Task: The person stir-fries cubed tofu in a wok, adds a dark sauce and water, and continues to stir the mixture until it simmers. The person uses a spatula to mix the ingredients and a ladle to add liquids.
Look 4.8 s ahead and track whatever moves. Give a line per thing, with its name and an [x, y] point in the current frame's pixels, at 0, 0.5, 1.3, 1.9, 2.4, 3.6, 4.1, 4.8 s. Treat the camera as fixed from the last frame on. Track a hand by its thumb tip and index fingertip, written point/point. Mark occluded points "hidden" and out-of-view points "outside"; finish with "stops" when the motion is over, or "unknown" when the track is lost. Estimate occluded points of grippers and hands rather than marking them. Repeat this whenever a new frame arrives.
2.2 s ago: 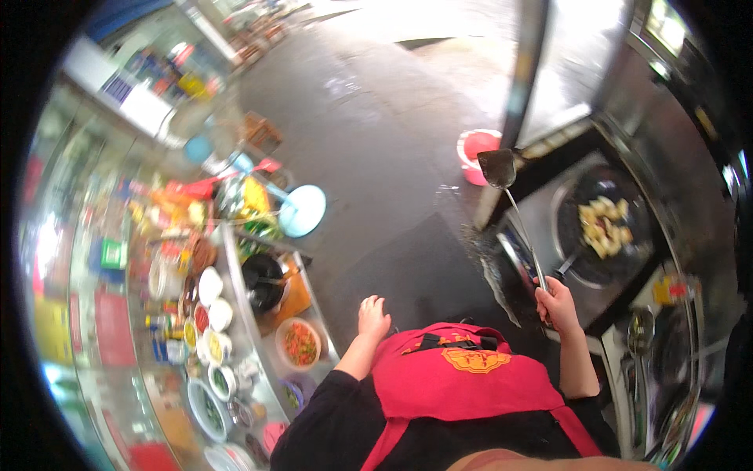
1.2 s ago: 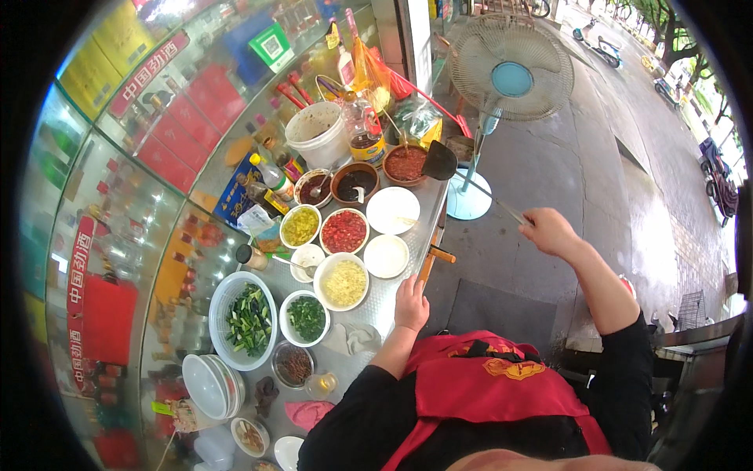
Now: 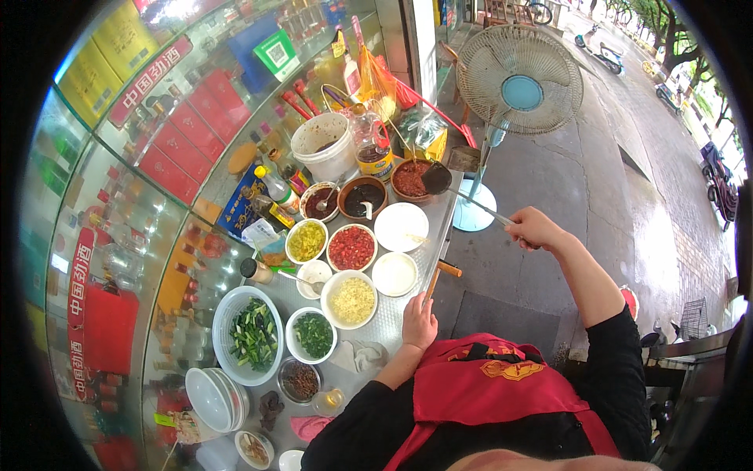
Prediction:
long metal spatula: [471, 200] [467, 208] [541, 228] [662, 417] [644, 467] hidden hidden hidden
black wok: [643, 436] [643, 436] [643, 436] [643, 436] [643, 436] [660, 431] [653, 432] [644, 434]
left hand: [432, 316]/[431, 299] [433, 316]/[431, 299] [430, 315]/[430, 299] [515, 351]/[533, 336] [579, 414]/[594, 406] [625, 443]/[626, 439] [621, 447]/[622, 444] [614, 445]/[614, 443]
right hand: [508, 229]/[514, 237] [505, 233]/[511, 241] [531, 265]/[530, 271] [608, 446]/[610, 438] outside outside outside outside

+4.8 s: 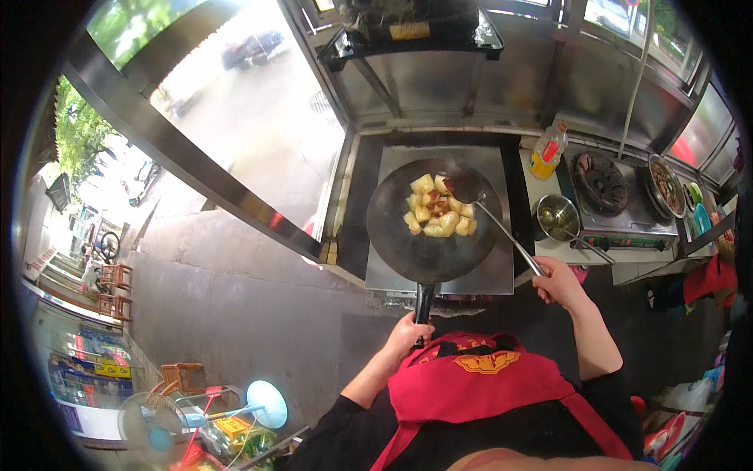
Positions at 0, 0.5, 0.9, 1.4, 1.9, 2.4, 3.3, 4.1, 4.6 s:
long metal spatula: [499, 224] [476, 226] [468, 253] hidden hidden hidden [354, 434] [473, 245] [473, 227]
black wok: [434, 220] [442, 200] stops
dark sauce bottle with yellow label: hidden hidden hidden hidden outside outside outside [365, 318] [389, 234]
left hand: [432, 320]/[431, 315] [447, 287]/[443, 286] [382, 358]/[381, 357] outside/[349, 469] outside outside outside [379, 332]/[360, 305] [386, 253]/[381, 229]
right hand: [531, 277]/[525, 263] [505, 266]/[498, 258] [479, 264]/[470, 267] [482, 291]/[481, 300] [349, 400]/[352, 399] [349, 407]/[350, 403] outside [472, 264]/[484, 261] [500, 271]/[506, 263]

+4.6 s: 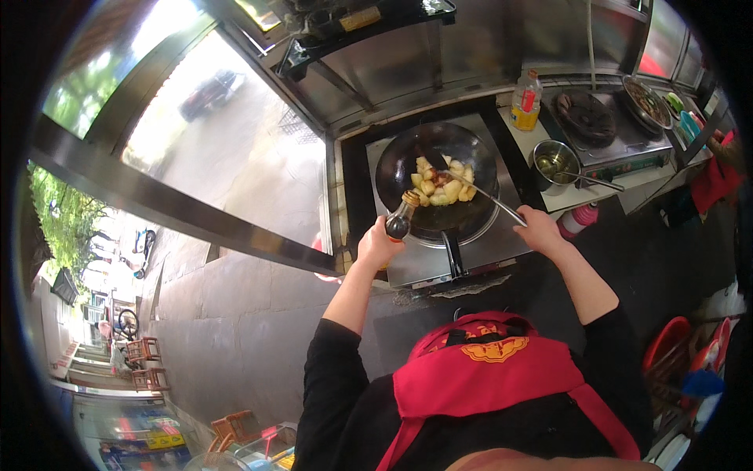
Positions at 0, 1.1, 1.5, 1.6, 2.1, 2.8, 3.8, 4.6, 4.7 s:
long metal spatula: [480, 192] [479, 181] [479, 182] [478, 182] [475, 186] [473, 196] [486, 215] stops
dark sauce bottle with yellow label: [398, 224] [398, 202] [396, 201] [396, 200] [397, 202] [385, 218] outside outside outside
left hand: [401, 244]/[389, 222] [392, 219]/[384, 205] [391, 219]/[383, 203] [390, 219]/[382, 203] [391, 220]/[383, 204] [395, 232]/[376, 212] outside outside outside
right hand: [517, 229]/[521, 219] [531, 218]/[523, 199] [529, 219]/[520, 199] [529, 219]/[520, 199] [528, 221]/[519, 202] [516, 221]/[517, 213] [500, 281]/[502, 287] [415, 378]/[418, 375] [413, 378]/[417, 375]

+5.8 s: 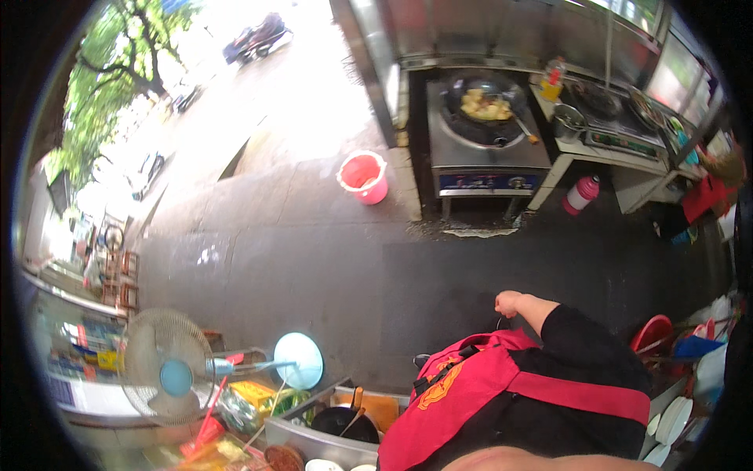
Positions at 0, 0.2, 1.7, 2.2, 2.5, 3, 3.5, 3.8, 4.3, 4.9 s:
pink thermos flask: [581, 195] [581, 195] hidden [598, 214] [590, 213] [619, 217] [601, 168] [576, 118] [557, 103] [555, 103]
small metal-capped thermos stopper: hidden hidden hidden hidden hidden [608, 209] [583, 144] [547, 86] [429, 165] [486, 280]
left hand: outside [294, 412]/[274, 422] [551, 251]/[542, 246] [562, 237]/[555, 233] [569, 231]/[562, 227] [609, 206]/[604, 204] [588, 148]/[581, 141] [549, 90]/[544, 79] [435, 165]/[428, 167] [483, 277]/[480, 287]
right hand: [498, 309]/[501, 312] [549, 302]/[553, 307] [597, 196]/[597, 198] [600, 197]/[599, 200] [595, 209]/[595, 213] [623, 220]/[621, 222] [612, 175]/[610, 174] [583, 118]/[587, 124] [540, 84]/[554, 89] [534, 84]/[548, 86]

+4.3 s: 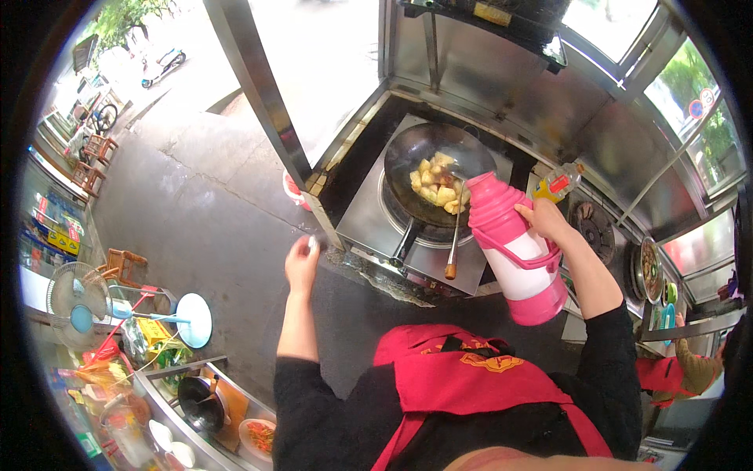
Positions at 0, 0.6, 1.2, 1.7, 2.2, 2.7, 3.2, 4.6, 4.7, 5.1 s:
pink thermos flask: [515, 250] [522, 242] [513, 243] [516, 287] [530, 349] [552, 360] [532, 312] [510, 245] [514, 252] [540, 323]
small metal-capped thermos stopper: [312, 244] [345, 362] [351, 342] [434, 279] [510, 317] [533, 339] [437, 279] [398, 252] [432, 236] [523, 279]
left hand: [317, 248]/[311, 244] [341, 359]/[337, 364] [352, 336]/[346, 339] [430, 290]/[429, 267] [509, 323]/[513, 304] [534, 343]/[533, 327] [436, 286]/[430, 269] [398, 257]/[391, 242] [431, 246]/[425, 228] [525, 286]/[523, 270]
right hand: [516, 207]/[534, 220] [514, 195]/[534, 207] [530, 216]/[538, 231] [532, 284]/[535, 291] [533, 352]/[542, 353] [552, 366]/[555, 356] [547, 307]/[549, 308] [523, 225]/[526, 238] [530, 243]/[530, 249] [549, 324]/[549, 323]

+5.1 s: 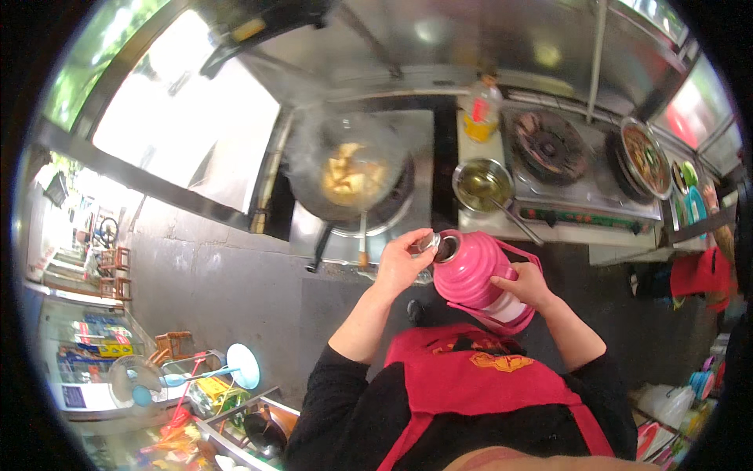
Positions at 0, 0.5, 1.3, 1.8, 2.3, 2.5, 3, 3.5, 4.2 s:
long metal spatula: [362, 220] [362, 220] [362, 220] [362, 220] [362, 220] [362, 220] [374, 194] [354, 153] [356, 149]
pink thermos flask: [486, 281] [559, 304] [520, 274] [511, 260] stops
small metal-capped thermos stopper: [428, 244] [528, 286] hidden hidden [525, 248] stops
left hand: [431, 251]/[427, 233] [534, 292]/[528, 275] [531, 256]/[533, 238] [512, 281]/[509, 262] [408, 350]/[393, 338] [383, 342]/[371, 336] [325, 247]/[336, 248] stops
right hand: [492, 281]/[502, 276] [554, 317]/[561, 312] [510, 271]/[514, 259] [517, 290]/[519, 291] [469, 302]/[471, 303] [416, 279]/[418, 280] [397, 231]/[399, 226] [398, 160]/[400, 153] [412, 160]/[412, 156]

